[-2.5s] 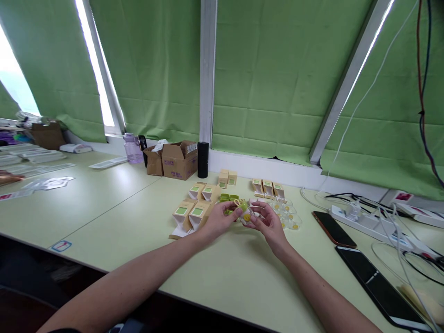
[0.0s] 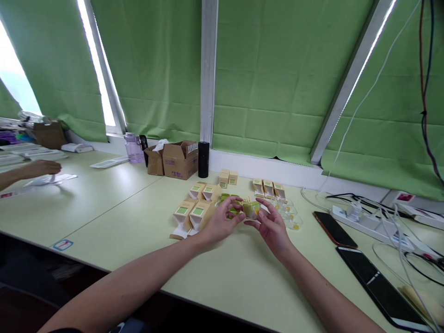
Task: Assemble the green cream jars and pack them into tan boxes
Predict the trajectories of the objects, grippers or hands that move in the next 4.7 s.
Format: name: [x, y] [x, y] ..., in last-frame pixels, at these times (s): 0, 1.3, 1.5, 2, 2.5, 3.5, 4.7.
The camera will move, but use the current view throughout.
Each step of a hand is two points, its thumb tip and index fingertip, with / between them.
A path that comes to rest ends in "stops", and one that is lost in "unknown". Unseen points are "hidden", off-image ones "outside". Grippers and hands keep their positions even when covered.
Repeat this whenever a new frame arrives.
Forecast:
green jar lid with white insert: [248, 210] [245, 225] [247, 228] stops
clear jar base: [255, 211] [245, 234] [247, 237] stops
tan box with green label: [258, 186] [258, 186] [258, 186] [258, 186] [258, 186] [258, 185] [250, 178]
left hand: [247, 215]/[243, 202] [249, 240]/[249, 224] [249, 242]/[249, 227] [250, 243]/[249, 228] [243, 211]/[244, 201] [262, 200]/[261, 195] [241, 209]/[249, 195]
right hand: [260, 211]/[257, 199] [265, 207]/[264, 202] [265, 207]/[263, 203] [263, 207]/[262, 204] [263, 207]/[261, 206] [259, 208]/[259, 214] [264, 203]/[263, 201]

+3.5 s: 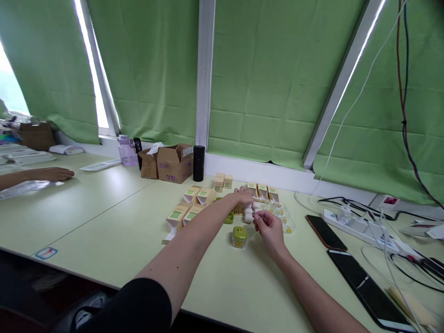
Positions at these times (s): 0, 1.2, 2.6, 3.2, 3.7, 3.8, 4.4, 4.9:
tan box with green label: [253, 190] [244, 183] [242, 219] [235, 225] [229, 203] [229, 198] [236, 204] [241, 206]
left hand: [256, 204]/[255, 200] [234, 213]/[243, 200] [231, 220]/[235, 206] [232, 225]/[233, 214] [229, 217]/[227, 196] [228, 214]/[227, 194] [229, 209]/[226, 193] [230, 214]/[226, 195]
right hand: [252, 213]/[253, 219] [258, 208]/[256, 205] [250, 226]/[246, 207] [251, 228]/[245, 211] [250, 225]/[250, 208] [250, 225]/[250, 207] [249, 225]/[239, 211] [253, 220]/[244, 208]

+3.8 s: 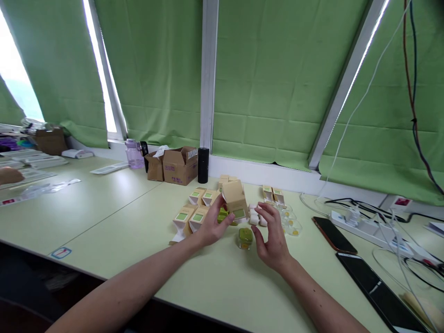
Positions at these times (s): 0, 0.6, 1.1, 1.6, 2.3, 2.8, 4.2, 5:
tan box with green label: [234, 199] [242, 206] stops
left hand: [234, 215]/[233, 196] [235, 210]/[232, 194] [237, 215]/[231, 196] [239, 221]/[242, 208] [237, 215]/[240, 207] [238, 219]/[242, 211] [242, 222]/[240, 208] [242, 221]/[238, 210]
right hand: [256, 227]/[256, 208] [255, 226]/[246, 212] [260, 221]/[250, 209] [256, 221]/[250, 207] [253, 224]/[249, 209] [254, 221]/[251, 210] [255, 223]/[250, 211] [250, 227]/[248, 214]

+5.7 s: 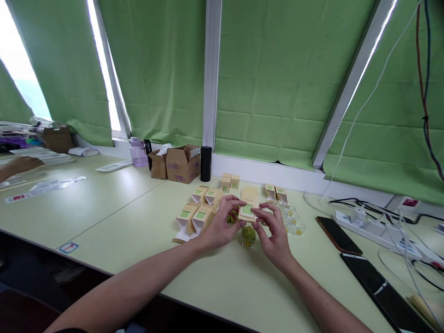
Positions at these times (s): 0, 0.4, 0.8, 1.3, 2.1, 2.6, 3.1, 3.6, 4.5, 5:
green jar lid with white insert: [248, 233] [248, 233] [248, 233] [248, 233] [248, 233] [256, 228] [257, 226] [257, 226] [264, 214] [251, 216]
clear jar base: [248, 243] [248, 243] [248, 243] [248, 243] [247, 243] [255, 236] [257, 234] [256, 234] [259, 219] [244, 221]
tan box with green label: [248, 204] [248, 204] [248, 202] [243, 202] [237, 205] [244, 221] [241, 229] [239, 229] [244, 234] [243, 236]
left hand: [245, 222]/[246, 206] [245, 219]/[245, 208] [245, 221]/[246, 202] [241, 210]/[239, 194] [235, 212]/[226, 188] [238, 229]/[239, 201] [238, 232]/[243, 208] [238, 221]/[244, 221] [233, 227]/[247, 207] [235, 228]/[247, 206]
right hand: [256, 222]/[252, 211] [256, 221]/[251, 214] [256, 219]/[253, 207] [253, 226]/[254, 202] [249, 234]/[246, 224] [257, 235]/[255, 226] [259, 233]/[258, 225] [259, 234]/[258, 226] [263, 218]/[264, 210] [253, 225]/[250, 211]

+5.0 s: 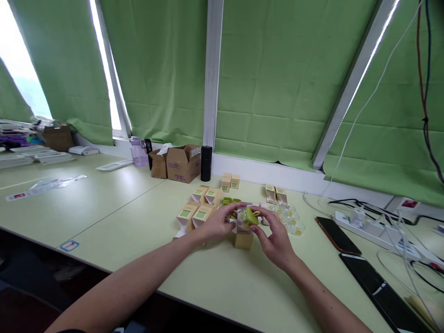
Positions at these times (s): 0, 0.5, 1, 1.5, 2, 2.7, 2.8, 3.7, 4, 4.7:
green jar lid with white insert: [251, 216] [252, 219] [248, 224] [244, 228] [245, 230] [246, 231] [246, 231] [246, 231] [246, 231] hidden
left hand: [236, 228]/[248, 206] [237, 228]/[248, 207] [236, 228]/[248, 206] [236, 228]/[247, 205] [236, 228]/[247, 205] [238, 221]/[248, 207] [241, 222]/[249, 208] [244, 228]/[246, 212] stops
right hand: [253, 225]/[251, 211] [253, 225]/[250, 213] [251, 233]/[250, 225] [251, 224]/[248, 227] [250, 225]/[245, 229] [264, 214]/[260, 212] [263, 215]/[260, 211] [258, 220]/[259, 212] [254, 223]/[256, 213] [249, 224]/[252, 214]

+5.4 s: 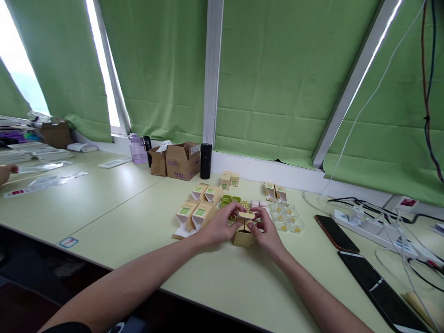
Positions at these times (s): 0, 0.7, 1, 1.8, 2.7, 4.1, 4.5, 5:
left hand: [242, 224]/[245, 215] [235, 225]/[243, 222] [238, 229]/[240, 228] [237, 229]/[238, 231] [234, 218]/[239, 220] [231, 221]/[236, 226] [235, 217]/[238, 218] [248, 239]/[255, 223]
right hand: [248, 222]/[250, 212] [251, 227]/[251, 226] [252, 229]/[250, 231] [254, 232]/[252, 234] [255, 235]/[252, 226] [260, 227]/[253, 216] [264, 223]/[257, 212] [266, 223]/[259, 212]

